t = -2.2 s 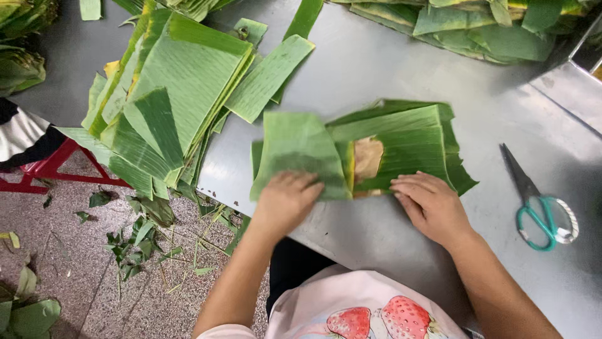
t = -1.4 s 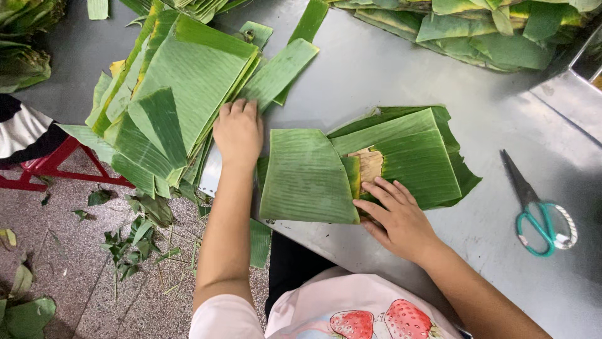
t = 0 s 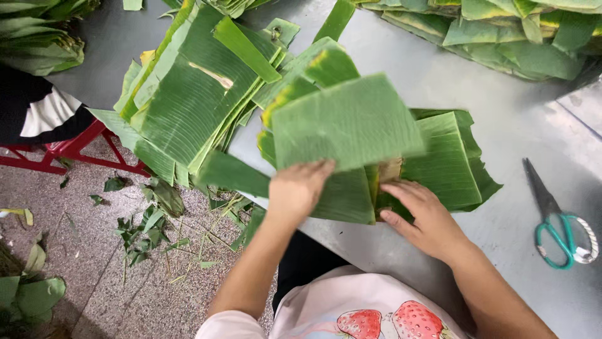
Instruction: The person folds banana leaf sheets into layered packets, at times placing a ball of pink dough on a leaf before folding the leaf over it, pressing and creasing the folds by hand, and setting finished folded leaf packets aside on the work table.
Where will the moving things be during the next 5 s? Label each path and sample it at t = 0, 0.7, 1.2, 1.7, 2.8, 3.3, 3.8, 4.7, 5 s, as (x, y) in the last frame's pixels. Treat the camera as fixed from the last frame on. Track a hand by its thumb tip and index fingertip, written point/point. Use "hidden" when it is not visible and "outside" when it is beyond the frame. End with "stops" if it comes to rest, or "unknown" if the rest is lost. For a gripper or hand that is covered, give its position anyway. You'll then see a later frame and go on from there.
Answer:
rectangular ribbed banana leaf: (346, 125) (359, 136) (399, 169) (396, 155) (350, 175) (350, 191) stops
light green split banana leaf: (315, 75) (482, 128) (509, 74) (466, 72) stops
dark tapered banana leaf scrap: (233, 174) (263, 212) (267, 194) hidden hidden hidden hidden hidden hidden
glossy banana leaf with yellow-brown edge: hidden hidden hidden hidden hidden hidden hidden (334, 104) (347, 154)
left hand: (320, 176)/(331, 158) (315, 188)/(328, 170) (349, 211)/(364, 200) (320, 185)/(319, 151) (315, 221)/(328, 196) (254, 78)/(254, 65) outside (327, 238)/(332, 220) (313, 209)/(318, 189)
right hand: (385, 217)/(385, 188) (496, 166)/(502, 156) (502, 135)/(500, 115) (416, 185)/(404, 161) (362, 207)/(351, 189) (359, 209)/(357, 202) (382, 226)/(378, 220) (394, 144)/(399, 134) (357, 217)/(344, 198)

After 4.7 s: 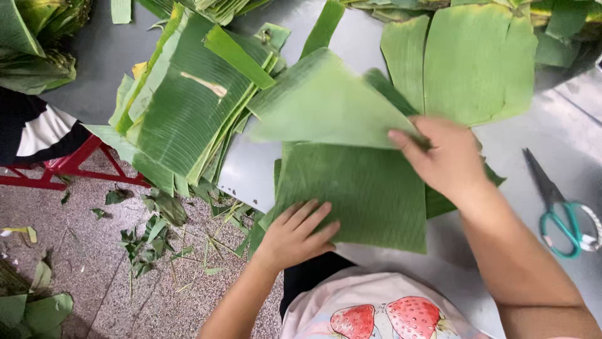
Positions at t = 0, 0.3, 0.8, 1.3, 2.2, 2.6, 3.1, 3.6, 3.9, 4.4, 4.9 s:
layered dark banana leaves with brown patch: (442, 200) (442, 200) (442, 200) (442, 200) (464, 167) (459, 160) (384, 171) (382, 191) (374, 188) (370, 177) (374, 180)
rectangular ribbed banana leaf: (353, 196) (353, 196) (353, 196) (353, 196) (353, 196) (330, 221) (340, 172) (334, 208) hidden hidden hidden
light green split banana leaf: (461, 66) (461, 66) (461, 66) (489, 36) (467, 78) stops
glossy banana leaf with yellow-brown edge: (329, 105) (346, 156) (342, 180) (346, 171) (354, 158) (352, 170) (425, 166) (306, 182) (302, 184) (317, 175) hidden
pink dough ball: hidden (367, 150) (355, 166) (355, 163) (360, 162) (364, 170) hidden hidden hidden hidden hidden
left hand: (331, 240)/(335, 222) (315, 211)/(319, 191) (323, 204)/(321, 176) (343, 200)/(346, 184) (328, 216)/(334, 213) (316, 213)/(324, 201) (324, 182)/(322, 138) (308, 230)/(315, 212) (307, 220)/(301, 212) (297, 195)/(287, 187) (298, 206)/(298, 200)
right hand: (392, 142)/(397, 131) (360, 218)/(345, 200) (412, 185)/(417, 163) (493, 84)/(500, 75) (408, 228)/(400, 214) (413, 241)/(399, 204) (379, 206)/(379, 175) (389, 229)/(380, 211) (392, 213)/(385, 198) (379, 188)/(375, 168) (370, 190)/(380, 165)

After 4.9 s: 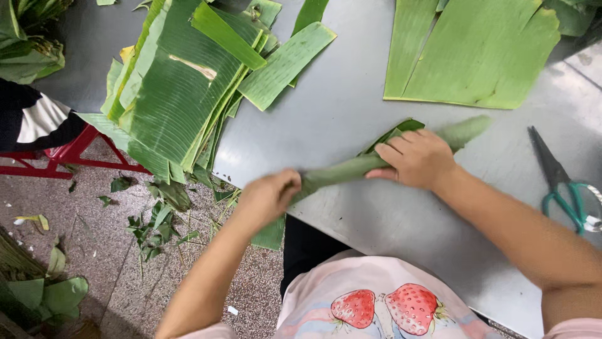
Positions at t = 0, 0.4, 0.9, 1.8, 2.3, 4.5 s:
layered dark banana leaves with brown patch: (372, 162) (373, 152) (375, 153) (363, 140) (381, 179) hidden
left hand: (296, 190)/(296, 184) (304, 193)/(309, 178) (318, 187)/(315, 178) (304, 162)/(302, 145) (327, 175)/(319, 159) (321, 192)/(330, 186)
right hand: (369, 172)/(379, 146) (374, 168)/(379, 134) (388, 162)/(390, 127) (398, 145)/(391, 114) (430, 152)/(447, 123) unknown

